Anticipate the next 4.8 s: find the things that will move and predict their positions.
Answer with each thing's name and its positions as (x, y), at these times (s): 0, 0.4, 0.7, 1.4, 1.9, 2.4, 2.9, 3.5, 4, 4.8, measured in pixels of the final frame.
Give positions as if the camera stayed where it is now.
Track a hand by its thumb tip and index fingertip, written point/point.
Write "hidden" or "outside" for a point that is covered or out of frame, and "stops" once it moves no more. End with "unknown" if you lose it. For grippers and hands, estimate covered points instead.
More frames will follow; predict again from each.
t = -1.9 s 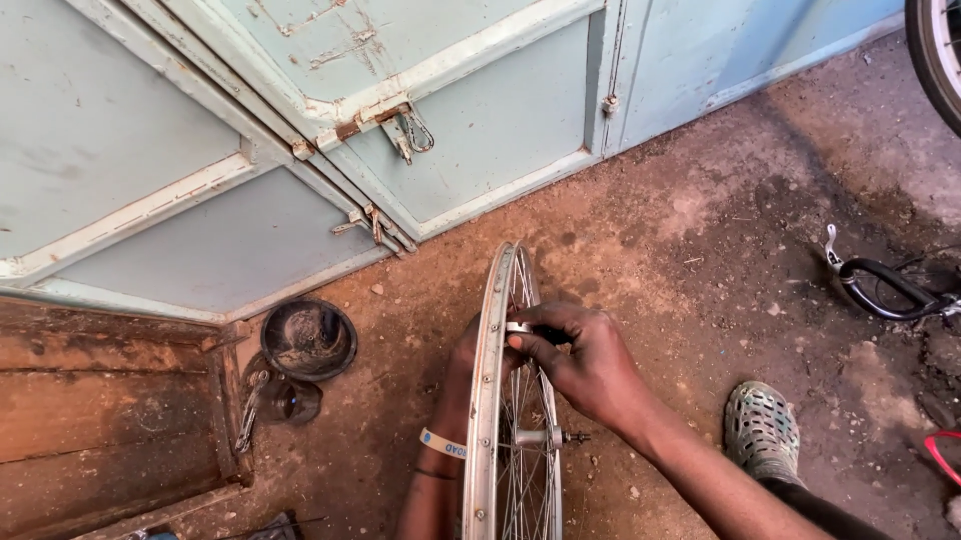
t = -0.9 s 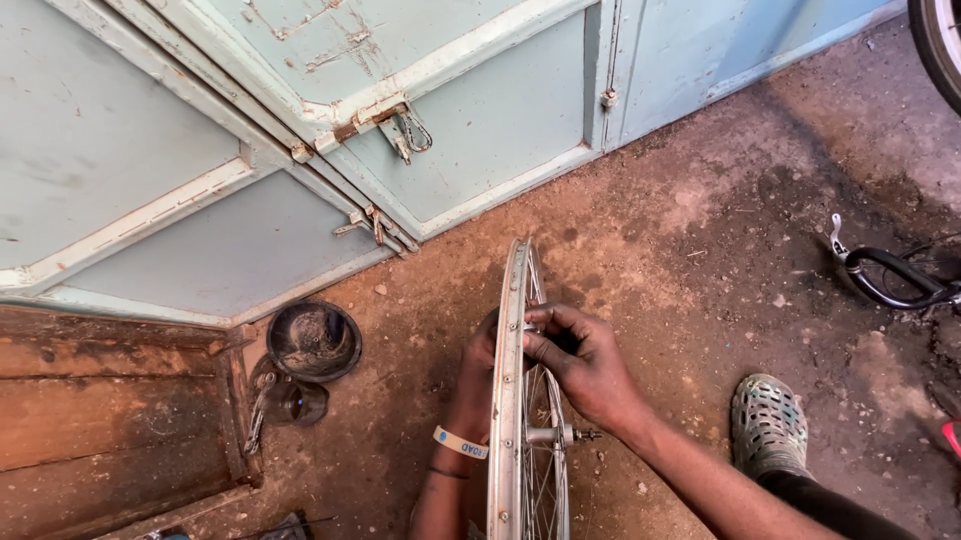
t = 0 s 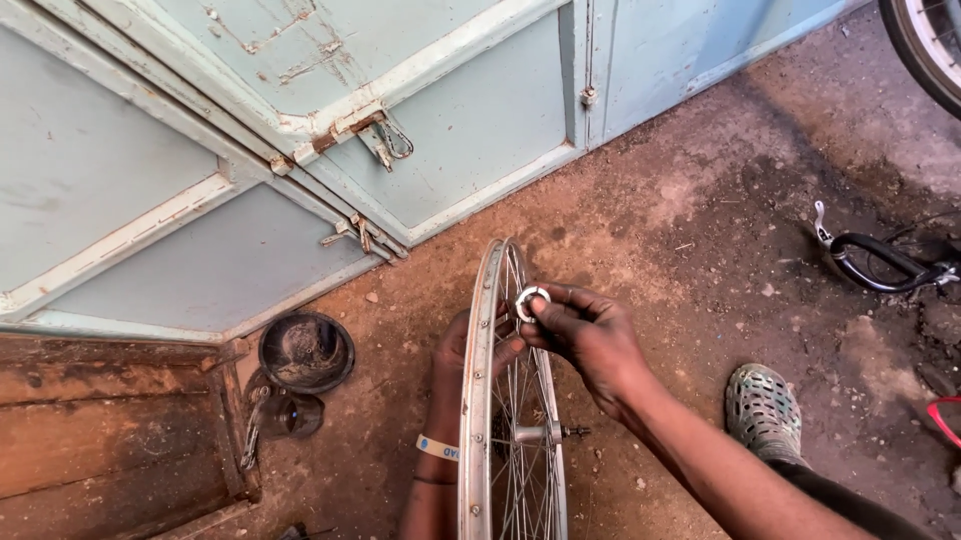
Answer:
round silver spoke wrench: (532, 305) (526, 288) (527, 283) (531, 279) (564, 284) (562, 304) (566, 303) (561, 303) (545, 297) (510, 321)
right hand: (539, 306)/(536, 294) (545, 294)/(533, 273) (541, 298)/(533, 271) (551, 291)/(536, 266) (558, 290)/(537, 262) (555, 302)/(525, 274) (559, 303)/(535, 283) (554, 302)/(539, 284) (555, 305)/(534, 298) (503, 336)/(499, 318)

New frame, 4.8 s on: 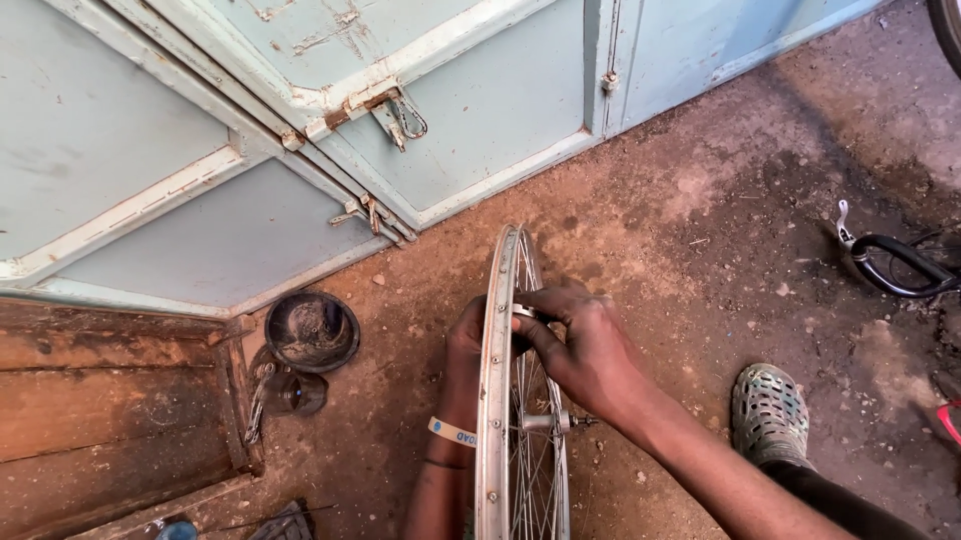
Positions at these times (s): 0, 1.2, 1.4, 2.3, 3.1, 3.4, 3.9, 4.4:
silver spoked bicycle wheel without tire: (521, 409) (529, 416) (520, 417) (533, 406) (561, 412) (560, 409) (573, 402) (554, 410)
round silver spoke wrench: (522, 310) (529, 321) (519, 326) (541, 308) (528, 300) (526, 297) (571, 288) (515, 311)
left hand: (527, 324)/(512, 301) (525, 324)/(506, 303) (527, 331)/(501, 302) (512, 329)/(511, 311) (534, 317)/(526, 311) (525, 311)/(520, 304) (538, 315)/(533, 298) (549, 306)/(522, 318)
right hand: (515, 326)/(511, 307) (522, 338)/(520, 318) (514, 344)/(517, 306) (536, 322)/(550, 323) (539, 316)/(534, 295) (549, 306)/(533, 286) (596, 289)/(593, 292) (556, 367)/(534, 302)

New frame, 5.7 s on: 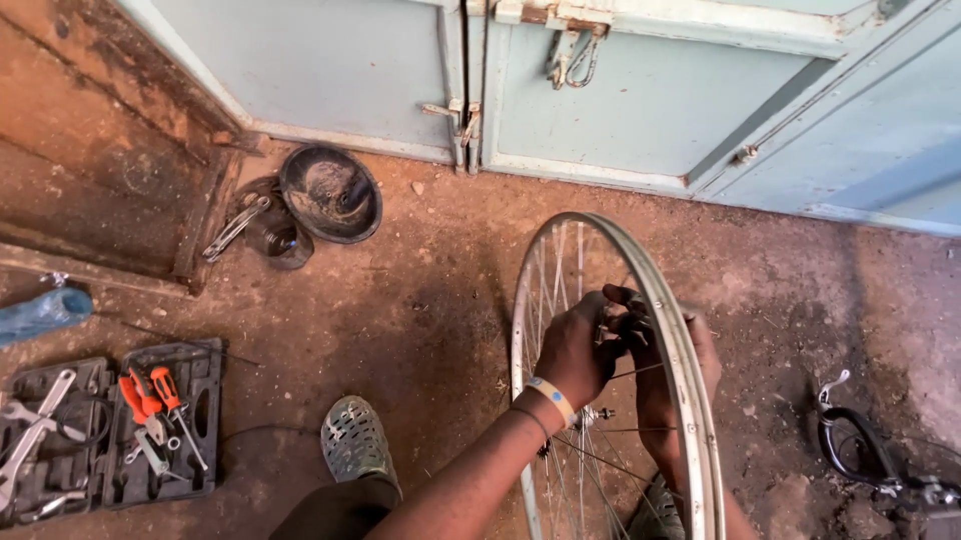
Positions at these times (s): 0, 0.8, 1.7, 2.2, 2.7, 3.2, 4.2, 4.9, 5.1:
silver spoked bicycle wheel without tire: (613, 405) (574, 395) (591, 375) (576, 380) (535, 378) (552, 385) (567, 389) (613, 407) (611, 404)
round silver spoke wrench: (637, 310) (624, 303) (609, 268) (635, 277) (618, 275) (604, 281) (612, 278) (612, 263) (613, 262)
left hand: (620, 338)/(624, 308) (599, 314)/(604, 303) (607, 266)/(609, 262) (601, 277)/(589, 270) (544, 286)/(536, 297) (537, 267)/(540, 284) (566, 260)/(595, 254) (647, 293)/(621, 256) (634, 289)/(630, 245)
right hand: (663, 317)/(655, 304) (624, 311)/(613, 289) (613, 263)/(620, 267) (640, 283)/(635, 265) (634, 277)/(612, 267) (627, 271)/(590, 278) (634, 279)/(601, 284) (609, 273)/(609, 269) (608, 276)/(609, 271)

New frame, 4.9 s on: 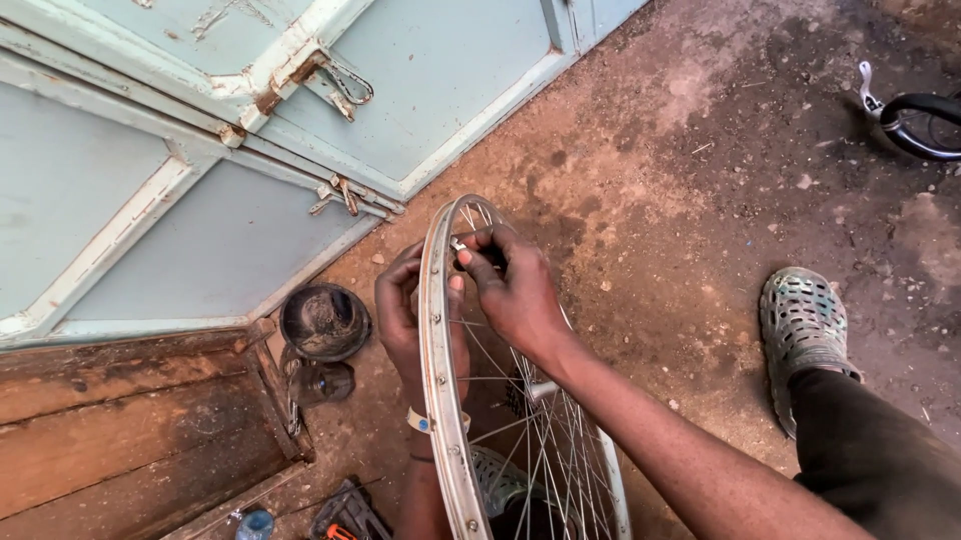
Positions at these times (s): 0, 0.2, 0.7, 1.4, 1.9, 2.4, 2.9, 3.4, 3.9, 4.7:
silver spoked bicycle wheel without tire: (515, 387) (513, 386) (515, 389) (514, 393) (518, 401) (497, 393) (487, 394) (506, 382) (521, 384) (520, 372)
round silver spoke wrench: (458, 247) (454, 249) (466, 255) (467, 255) (481, 273) (483, 271) (485, 269) (491, 275) (489, 268) (487, 255)
left hand: (462, 274)/(423, 261) (456, 277)/(416, 250) (462, 282)/(428, 252) (462, 285)/(430, 256) (475, 303)/(434, 271) (447, 324)/(417, 291) (454, 312)/(434, 285) (477, 311)/(444, 272) (497, 309)/(454, 266) (490, 298)/(452, 255)
right hand: (461, 258)/(463, 253) (459, 265)/(461, 257) (474, 253)/(465, 249) (480, 248)/(470, 246) (465, 282)/(467, 255) (459, 285)/(453, 249) (481, 277)/(470, 245) (489, 248)/(497, 242) (498, 241)/(484, 271) (481, 270)/(475, 260)

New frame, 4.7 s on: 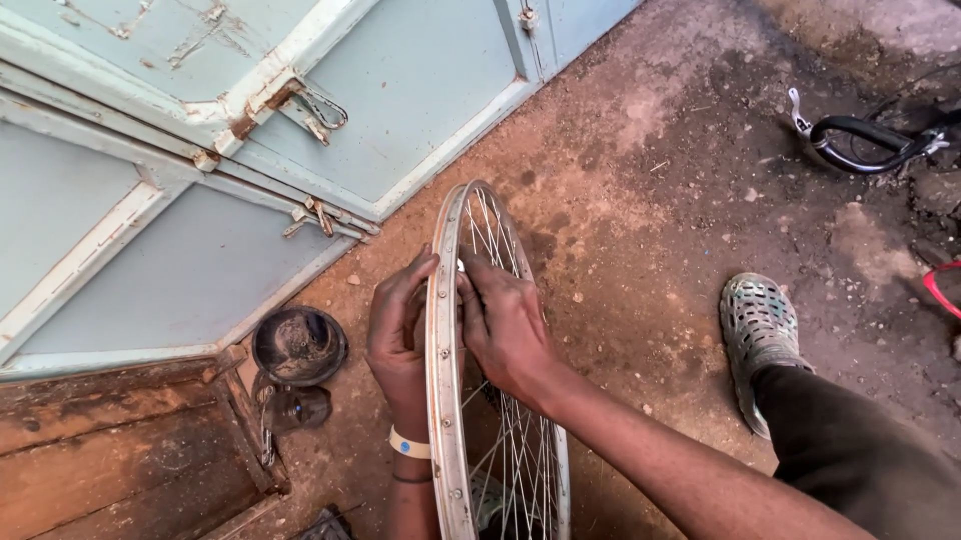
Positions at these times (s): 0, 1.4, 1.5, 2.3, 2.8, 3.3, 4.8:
silver spoked bicycle wheel without tire: (495, 375) (491, 376) (494, 377) (499, 373) (476, 386) (480, 379) (467, 384)
round silver spoke wrench: (461, 267) (456, 276) (455, 277) (458, 270) (440, 270) (423, 270) (414, 277)
left hand: (465, 306)/(428, 267) (464, 312)/(419, 267) (460, 309)/(414, 266) (466, 304)/(419, 257) (461, 314)/(416, 271) (426, 306)/(385, 267) (418, 319)/(370, 278)
right hand: (456, 280)/(450, 272) (458, 255)/(458, 259) (457, 261)/(456, 262) (465, 249)/(463, 254) (447, 248)/(440, 275) (434, 270)/(438, 254) (412, 285)/(426, 261)

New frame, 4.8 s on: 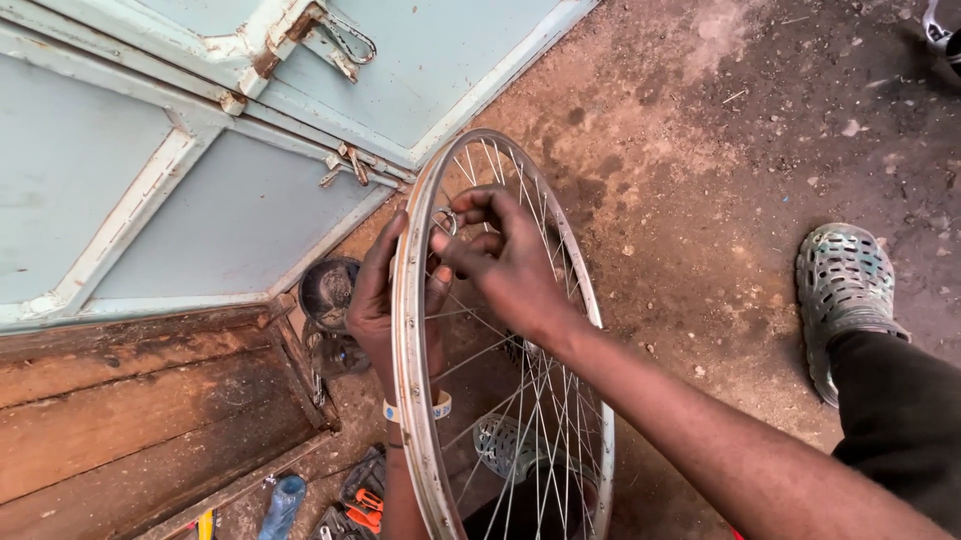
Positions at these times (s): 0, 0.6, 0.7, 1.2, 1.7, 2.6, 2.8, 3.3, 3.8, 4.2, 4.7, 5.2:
silver spoked bicycle wheel without tire: (502, 345) (511, 342) (512, 341) (515, 339) (517, 337) (508, 346) (501, 348) (512, 363) (517, 359) (541, 347) (526, 335) (505, 351)
round silver spoke wrench: (444, 226) (451, 226) (451, 225) (455, 226) (452, 225) (558, 230) (553, 211) (489, 204) (488, 204) (487, 216) (483, 210) (507, 200)
left hand: (449, 272)/(395, 227) (459, 271)/(408, 224) (460, 269)/(408, 222) (465, 270)/(411, 222) (466, 268)/(411, 221) (461, 270)/(412, 224) (451, 272)/(407, 228) (483, 294)/(447, 242) (480, 284)/(446, 247) (482, 273)/(457, 255) (478, 264)/(453, 247) (490, 290)/(461, 270)
right hand: (442, 235)/(459, 208) (457, 225)/(453, 214) (456, 226)/(466, 205) (461, 201)/(451, 243) (466, 200)/(452, 230) (579, 196)/(579, 210) (552, 236)/(562, 231) (484, 214)/(479, 199) (493, 209)/(483, 191) (493, 199)/(478, 192) (475, 226)/(479, 201) (497, 202)/(480, 217)

